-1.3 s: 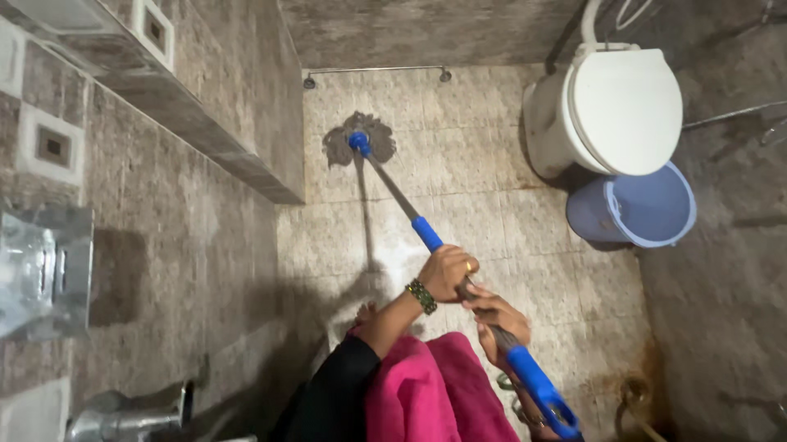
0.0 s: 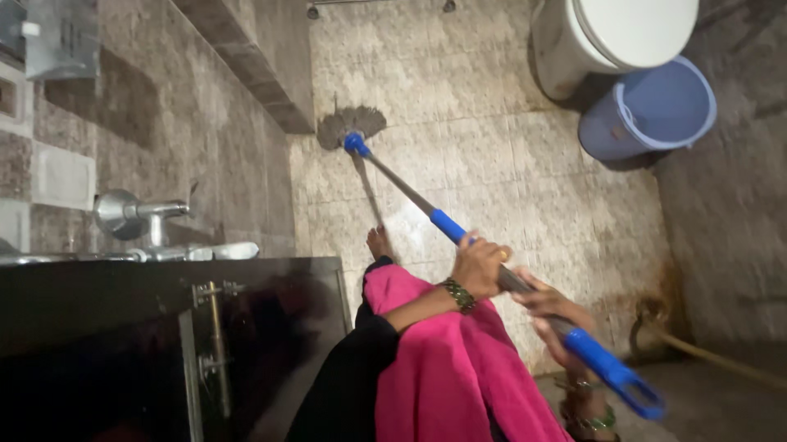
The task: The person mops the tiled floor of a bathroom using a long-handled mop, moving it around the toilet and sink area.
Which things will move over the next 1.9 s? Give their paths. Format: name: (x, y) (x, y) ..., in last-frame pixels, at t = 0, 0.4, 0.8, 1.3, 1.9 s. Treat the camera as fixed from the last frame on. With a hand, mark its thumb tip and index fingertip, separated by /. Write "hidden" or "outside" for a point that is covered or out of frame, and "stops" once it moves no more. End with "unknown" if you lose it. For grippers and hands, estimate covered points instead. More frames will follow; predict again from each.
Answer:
long-handled mop with blue grips and gray head: (448, 226) (505, 257) (461, 126) (423, 56) (446, 133)
left hand: (517, 271)/(505, 262) (592, 322)/(575, 307) (508, 184)/(494, 175) (422, 115)/(431, 105) (468, 188)/(464, 178)
right hand: (532, 319)/(529, 314) (642, 419)/(640, 403) (486, 216)/(494, 224) (395, 133)/(405, 125) (445, 227)/(456, 226)

